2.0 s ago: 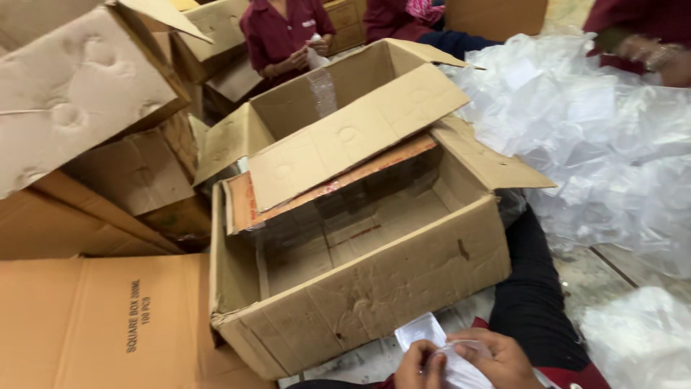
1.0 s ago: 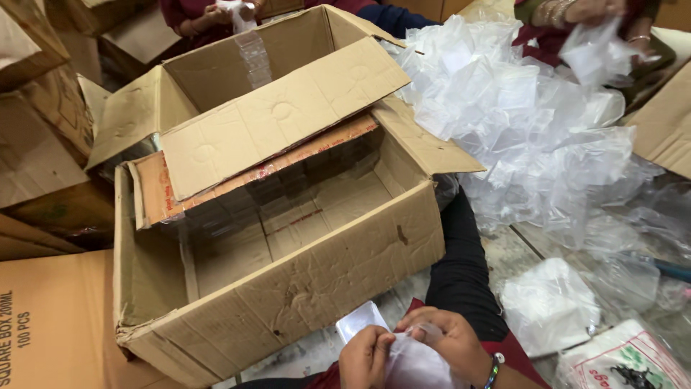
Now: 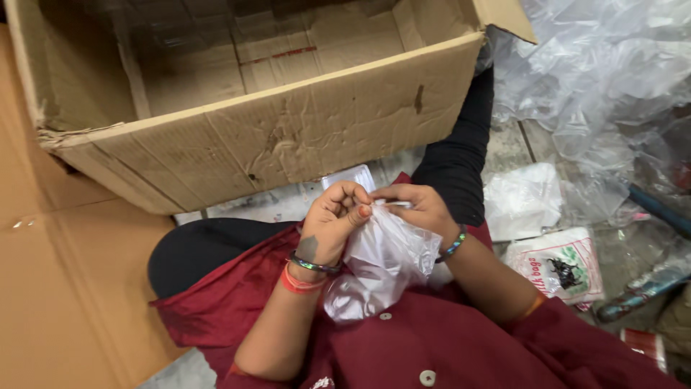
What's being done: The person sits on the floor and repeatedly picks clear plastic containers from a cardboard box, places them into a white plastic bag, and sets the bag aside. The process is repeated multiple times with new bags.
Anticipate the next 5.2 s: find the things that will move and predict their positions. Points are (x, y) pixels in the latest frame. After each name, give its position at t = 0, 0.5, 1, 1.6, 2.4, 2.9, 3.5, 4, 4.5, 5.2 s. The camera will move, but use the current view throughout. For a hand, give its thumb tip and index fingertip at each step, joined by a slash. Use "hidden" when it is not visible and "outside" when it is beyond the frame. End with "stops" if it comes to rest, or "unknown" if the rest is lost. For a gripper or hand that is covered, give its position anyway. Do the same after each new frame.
thin translucent plastic bag: (373, 259) (367, 243) (346, 231) (328, 213) (304, 214) (307, 212) (327, 219) (335, 218) outside hidden
clear square plastic container: (349, 180) (349, 180) (349, 180) (349, 180) (349, 180) (340, 187) (331, 195) (342, 218) outside hidden
bunch of white plastic bags: (430, 265) (413, 261) (405, 240) (388, 245) (385, 253) (381, 250) (400, 245) (392, 244) (374, 217) (401, 235)
left hand: (368, 208)/(363, 199) (353, 198)/(351, 202) (327, 193)/(328, 196) (277, 167)/(284, 181) (251, 178)/(268, 201) (272, 205)/(273, 194) (290, 199)/(283, 176) (298, 182)/(304, 175) outside (364, 212)/(359, 183)
right hand: (385, 209)/(371, 198) (383, 216)/(373, 193) (351, 210)/(347, 189) (358, 194)/(351, 206) (346, 201)/(342, 202) (341, 187)/(343, 183) (357, 190)/(348, 176) (349, 181)/(342, 172) (350, 145)/(344, 147) (365, 176)/(369, 158)

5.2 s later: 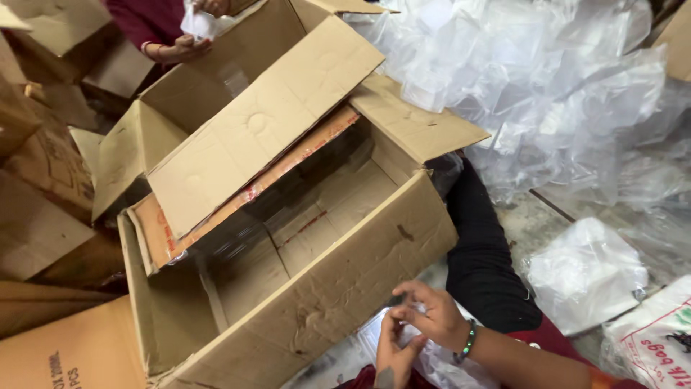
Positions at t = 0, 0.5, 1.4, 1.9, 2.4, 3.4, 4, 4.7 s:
thin translucent plastic bag: (421, 337) (436, 341) (444, 378) (414, 381) (422, 341) (420, 326) (421, 322) (472, 162)
clear square plastic container: (375, 334) (375, 334) (375, 334) (375, 334) (387, 327) (406, 317) (412, 317) (459, 143)
bunch of white plastic bags: (459, 365) (489, 387) outside (477, 333) outside (469, 359) (472, 356) (530, 283)
left hand: (423, 340)/(406, 310) (417, 319)/(422, 321) (385, 314)/(388, 313) outside (381, 316)/(391, 322) (379, 310)/(373, 308) (384, 311)/(380, 302) (367, 343)/(364, 315)
right hand: (397, 313)/(395, 293) (430, 303)/(427, 305) (419, 327)/(429, 317) (469, 271)/(472, 264) (409, 323)/(399, 316) (424, 295)/(420, 285) (421, 299)/(414, 282) (506, 178)/(474, 201)

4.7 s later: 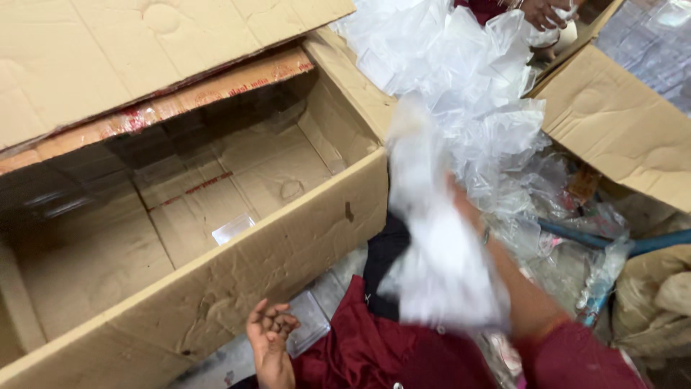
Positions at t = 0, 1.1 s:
bunch of white plastic bags: (445, 276) (376, 371)
left hand: (271, 335)/(263, 303) (298, 307)/(296, 304)
right hand: (442, 179)/(408, 195) (326, 276)/(319, 287)

